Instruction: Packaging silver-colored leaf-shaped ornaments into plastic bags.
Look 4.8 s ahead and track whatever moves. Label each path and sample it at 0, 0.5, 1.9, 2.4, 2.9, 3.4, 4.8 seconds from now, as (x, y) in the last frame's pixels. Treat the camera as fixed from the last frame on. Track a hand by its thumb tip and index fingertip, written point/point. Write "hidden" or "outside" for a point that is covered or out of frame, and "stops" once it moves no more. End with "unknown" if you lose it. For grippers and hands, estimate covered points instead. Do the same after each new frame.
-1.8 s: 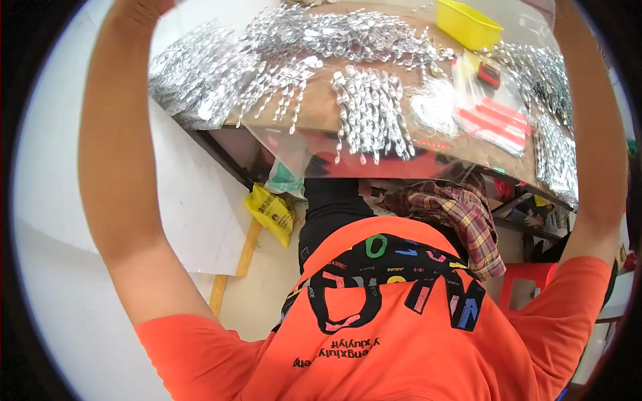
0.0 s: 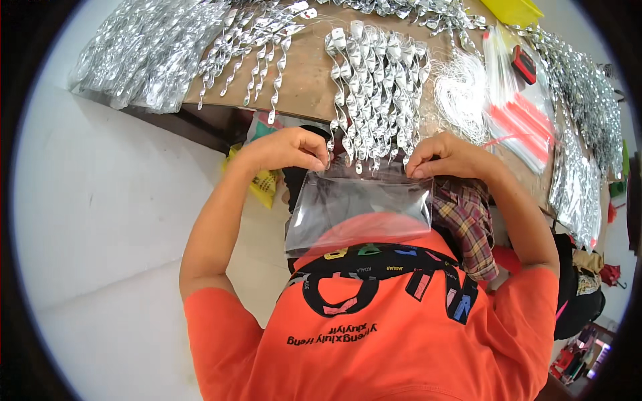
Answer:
clear plastic bag: (361, 211) (366, 184) (373, 107) (377, 113) (380, 116) (381, 119) (381, 122)
left hand: (322, 170)/(321, 168) (327, 134)/(326, 134) (341, 45)/(339, 42) (350, 66)/(348, 58) (339, 50)/(330, 44) (349, 39)/(338, 29) (320, 75)/(318, 81)
right hand: (418, 177)/(412, 175) (426, 147)/(420, 146) (413, 51)/(413, 47) (415, 70)/(413, 65) (415, 74)/(413, 69) (414, 76)/(413, 70) (426, 81)/(425, 68)

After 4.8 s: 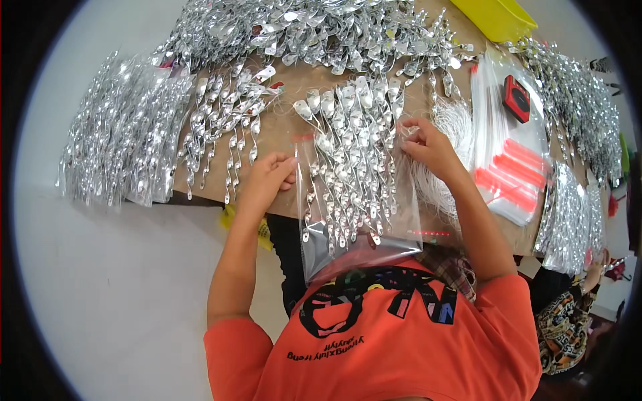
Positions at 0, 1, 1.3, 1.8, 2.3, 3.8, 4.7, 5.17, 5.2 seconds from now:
clear plastic bag: (358, 200) (365, 161) (370, 146) (352, 38) (377, 32) (367, 155) (341, 161) (349, 163) (348, 162)
bunch of silver twisted ornaments: (353, 160) (366, 107) (370, 103) (351, 38) (376, 31) (363, 140) (331, 146) (340, 143) (339, 145)
red peel-off seal strip: hidden hidden hidden hidden outside (413, 231) (397, 227) (408, 224) (407, 224)
left hand: (294, 159)/(294, 160) (275, 100)/(279, 97) (185, 51)/(197, 43) unknown
right hand: (406, 146)/(405, 128) (456, 109)/(469, 74) (532, 69)/(550, 24) unknown

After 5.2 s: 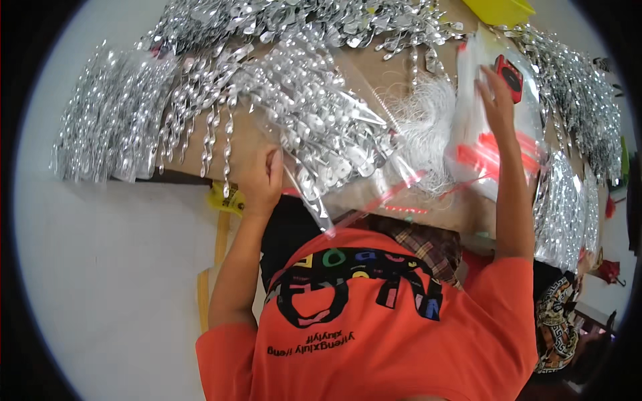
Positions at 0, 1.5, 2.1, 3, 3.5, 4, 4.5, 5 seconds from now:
clear plastic bag: (321, 135) (324, 128) (315, 144) (312, 145) (296, 141) (297, 130) (300, 125) (295, 117)
bunch of silver twisted ornaments: (313, 118) (319, 117) (311, 133) (307, 129) (293, 131) (295, 127) (300, 125) (293, 115)
red peel-off seal strip: (381, 200) (394, 190) (489, 194) (449, 199) stops
left hand: (274, 154)/(273, 148) (315, 222)/(318, 231) (287, 229)/(297, 238) (293, 209)/(306, 195) (286, 218)/(292, 204) (273, 192)/(274, 184) (250, 184)/(238, 166) (311, 197)/(293, 165)
right hand: (480, 84)/(483, 70) (321, 228)/(326, 224) (545, 204)/(540, 196) (394, 219)/(390, 190) (366, 205)/(350, 194) (367, 172)/(363, 169) (369, 162)/(366, 138) (312, 208)/(306, 167)

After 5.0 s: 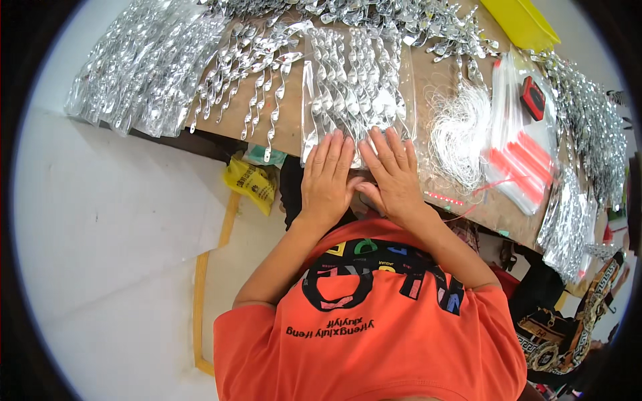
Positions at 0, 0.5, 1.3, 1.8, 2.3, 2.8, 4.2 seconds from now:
clear plastic bag: (357, 95) (359, 99) (360, 114) (368, 105) (97, 26) (115, 29) (99, 50)
bunch of silver twisted ornaments: (355, 92) (357, 99) (360, 114) (368, 105) (97, 26) (115, 29) (99, 50)
small bunch of silver twisted ornaments: (246, 72) (246, 72) (246, 72) (246, 72) (246, 72) (246, 72) (251, 60)
left hand: (358, 176)/(349, 140) (333, 179)/(316, 140) (349, 179)/(354, 163) (303, 169)/(299, 139) (53, 83)/(61, 76) (67, 72)/(75, 75) (275, 111)/(266, 98)
right hand: (358, 188)/(363, 144) (373, 197)/(379, 155) (410, 170)/(419, 130) (431, 203)/(445, 151) (414, 208)/(412, 181) (409, 209)/(402, 194) (422, 214)/(413, 201)

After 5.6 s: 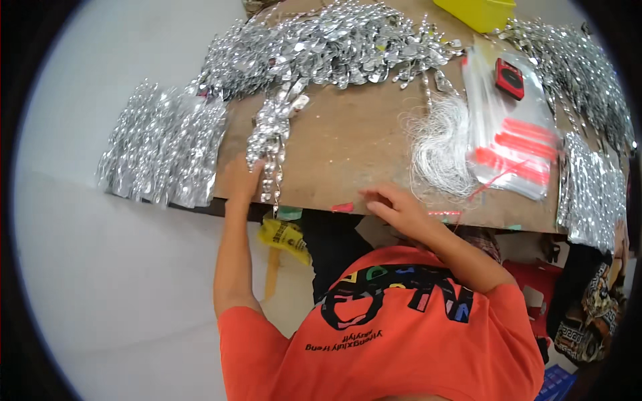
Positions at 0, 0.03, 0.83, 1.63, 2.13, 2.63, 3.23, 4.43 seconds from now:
small bunch of silver twisted ornaments: (273, 135) (275, 137) (334, 139) (352, 148) (378, 159) (380, 156) (381, 154) (374, 142)
left hand: (262, 163)/(246, 161) (265, 165)/(249, 163) (348, 177)/(340, 163) (351, 181)/(340, 166) (375, 158)/(358, 136) (370, 164)/(348, 133) (348, 149)/(333, 128) (355, 131)/(344, 116)
right hand: (371, 210)/(363, 194) (366, 206)/(357, 189) (352, 176)/(354, 144) (387, 203)/(371, 181) (390, 180)/(401, 135) (392, 171)/(401, 139) (401, 167)/(410, 133) (385, 182)/(391, 146)

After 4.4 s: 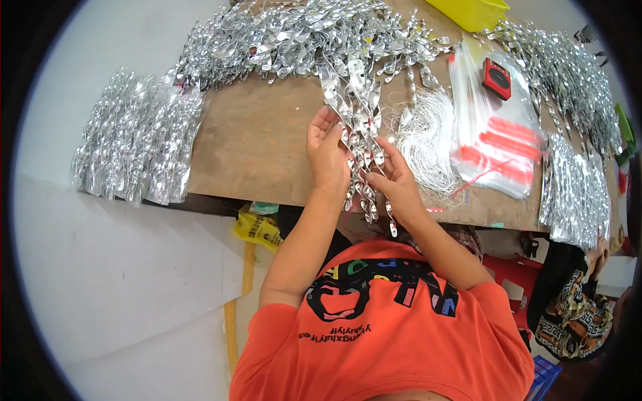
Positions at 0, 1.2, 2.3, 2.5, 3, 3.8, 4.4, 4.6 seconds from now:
small bunch of silver twisted ornaments: (359, 135) (358, 141) (345, 148) (349, 151) (350, 147) (355, 150) (352, 141) (351, 141)
left hand: (340, 124)/(328, 108) (343, 118)/(342, 112) (328, 130)/(331, 128) (339, 137)/(336, 135) (334, 142)/(324, 137) (348, 144)/(340, 137) (347, 150)/(343, 137) (346, 150)/(341, 138)
right hand: (370, 177)/(376, 140) (372, 179)/(378, 138) (391, 155)/(386, 141) (388, 155)/(385, 152) (369, 138)/(382, 134) (365, 153)/(377, 119) (377, 151)/(386, 119) (378, 155)/(379, 123)

